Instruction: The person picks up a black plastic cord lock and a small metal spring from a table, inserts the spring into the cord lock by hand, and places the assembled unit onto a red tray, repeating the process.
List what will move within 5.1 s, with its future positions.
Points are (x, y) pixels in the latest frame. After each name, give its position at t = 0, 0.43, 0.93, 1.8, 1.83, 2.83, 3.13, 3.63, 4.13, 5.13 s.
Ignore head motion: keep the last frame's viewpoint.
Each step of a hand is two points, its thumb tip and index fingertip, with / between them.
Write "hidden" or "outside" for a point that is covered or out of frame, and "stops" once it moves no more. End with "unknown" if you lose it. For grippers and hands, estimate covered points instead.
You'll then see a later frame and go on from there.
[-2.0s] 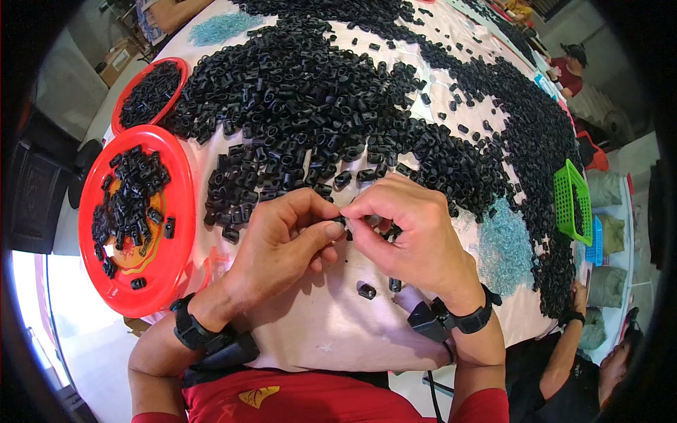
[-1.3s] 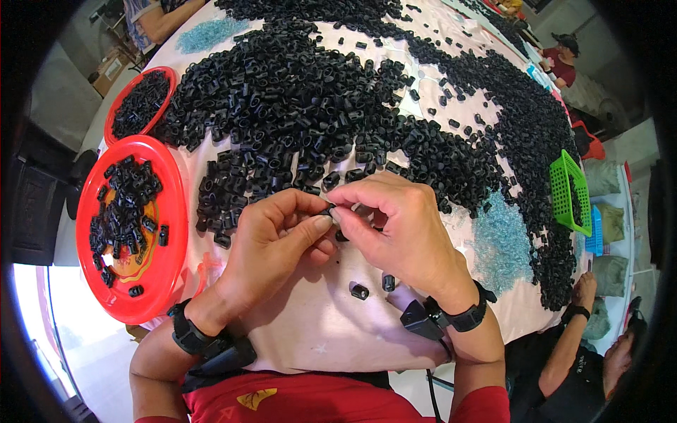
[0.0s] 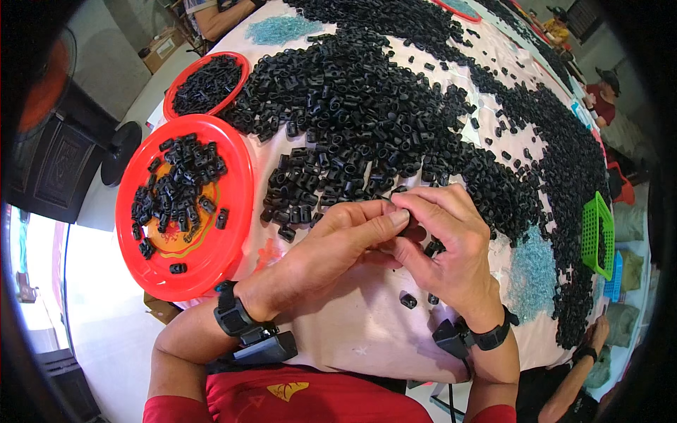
left hand: (400, 213)/(419, 225) (399, 218)/(420, 242) (391, 208)/(416, 230) (322, 211)/(339, 191) (346, 223)/(362, 198) (341, 214)/(352, 196) (339, 224)/(347, 208) (417, 270)/(434, 233) (447, 264)/(464, 231) (425, 271)/(438, 256)
right hand: (402, 238)/(401, 198) (402, 239)/(398, 209) (403, 232)/(408, 201) (429, 215)/(421, 203) (429, 215)/(420, 202) (467, 207)/(465, 203) (469, 213)/(468, 211) (482, 200)/(476, 193) (500, 208)/(497, 205) (479, 213)/(477, 210)

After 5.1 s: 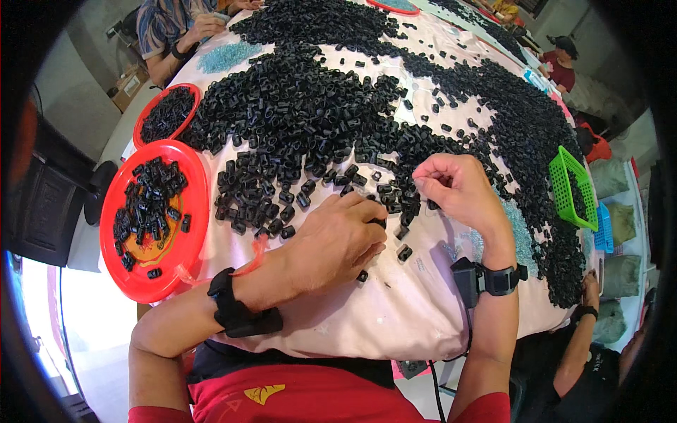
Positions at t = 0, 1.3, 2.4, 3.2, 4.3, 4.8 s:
small metal spring: hidden (389, 154) (358, 183) hidden hidden hidden
left hand: (375, 247)/(384, 230) (368, 213)/(380, 197) (340, 187)/(360, 182) (334, 189)/(348, 183) (346, 191)/(359, 187) (349, 202)/(354, 193)
right hand: (420, 183)/(419, 181) (410, 157)/(403, 153) (370, 185)/(351, 168) (399, 189)/(399, 182) (372, 188)/(361, 176) (367, 193)/(365, 184)

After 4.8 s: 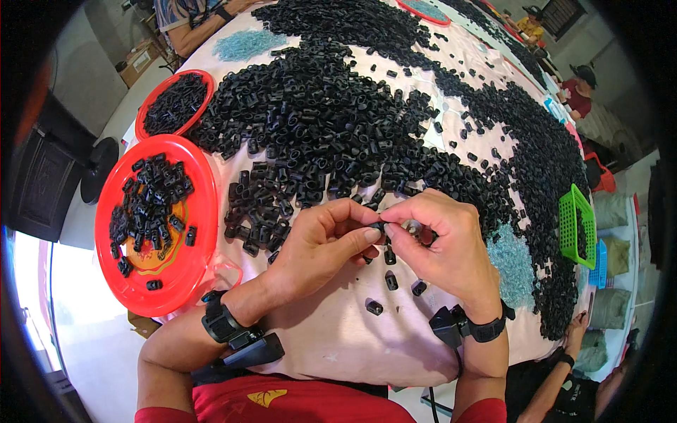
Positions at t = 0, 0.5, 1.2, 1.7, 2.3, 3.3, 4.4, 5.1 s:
left hand: (375, 234)/(380, 223) (370, 240)/(371, 234) (368, 220)/(376, 221) (367, 216)/(378, 224) (371, 207)/(390, 221) (304, 185)/(336, 197) (391, 266)/(400, 240) (393, 226)/(403, 218)
right hand: (395, 228)/(396, 219) (387, 233)/(384, 224) (379, 239)/(373, 209) (373, 239)/(372, 200) (374, 235)/(372, 196) (417, 219)/(423, 210) (444, 224)/(441, 220) (431, 219)/(430, 208)

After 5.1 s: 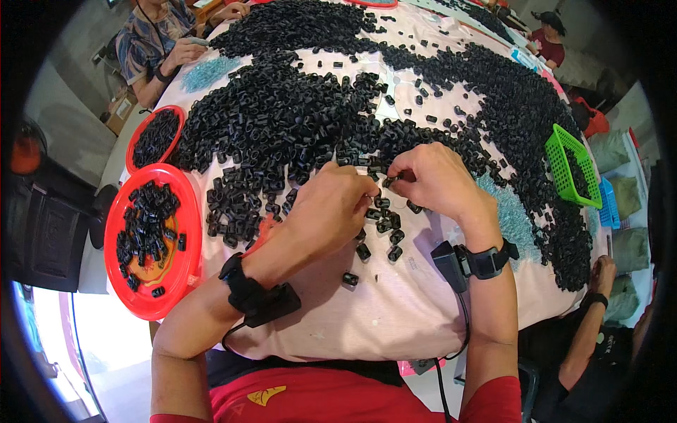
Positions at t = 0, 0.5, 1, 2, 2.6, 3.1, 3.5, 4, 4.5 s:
black plastic cord lock: hidden (355, 210) (339, 200) (337, 201) (328, 199) (319, 195) (319, 191) (325, 193) (331, 196)
small metal spring: hidden hidden (372, 177) (344, 194) (336, 194) (331, 188) (330, 184) (335, 188) (341, 193)
left hand: (360, 200)/(370, 192) (351, 212)/(357, 199) (337, 190)/(344, 192) (334, 206)/(343, 200) (334, 202)/(332, 199) (327, 194)/(331, 195) (326, 193)/(329, 194) (326, 193)/(330, 199) (331, 196)/(342, 199)
right hand: (400, 187)/(398, 177) (405, 188)/(402, 184) (391, 182)/(386, 177) (361, 193)/(346, 183) (346, 196)/(339, 186) (344, 192)/(333, 180) (340, 191)/(334, 178) (395, 200)/(395, 184) (352, 199)/(347, 186)

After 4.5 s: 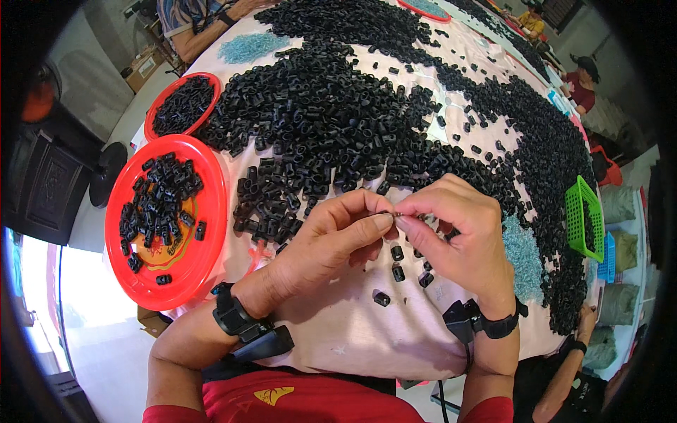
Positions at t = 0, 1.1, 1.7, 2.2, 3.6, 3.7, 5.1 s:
left hand: (385, 216)/(393, 219) (386, 225)/(403, 215) (380, 218)/(395, 211) (371, 211)/(383, 200) (383, 231)/(385, 221) (383, 232)/(385, 222) (379, 218)/(381, 218)
right hand: (406, 223)/(406, 210) (411, 215)/(404, 205) (426, 218)/(414, 201) (418, 227)/(415, 222) (403, 221)/(399, 211) (402, 221)/(399, 213) (386, 236)/(379, 205)

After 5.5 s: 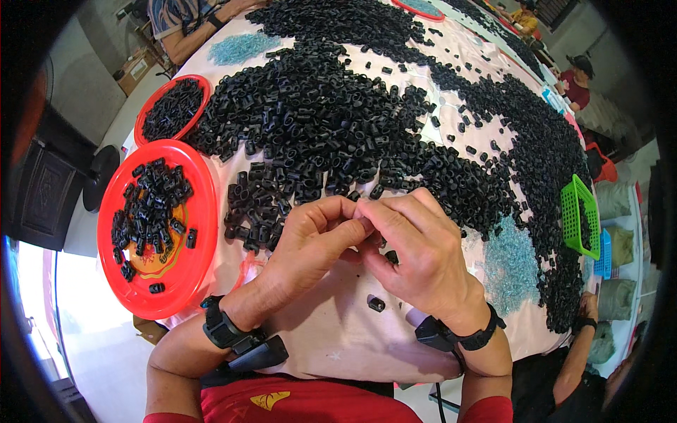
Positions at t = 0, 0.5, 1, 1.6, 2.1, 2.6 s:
left hand: (367, 218)/(374, 221) (370, 215)/(387, 231) (373, 224)/(395, 242) (372, 222)/(394, 244) (364, 212)/(393, 224) (364, 215)/(393, 234)
right hand: (373, 245)/(364, 203) (379, 236)/(374, 199) (382, 238)/(378, 209) (379, 240)/(378, 212) (376, 228)/(379, 200) (377, 237)/(377, 206)

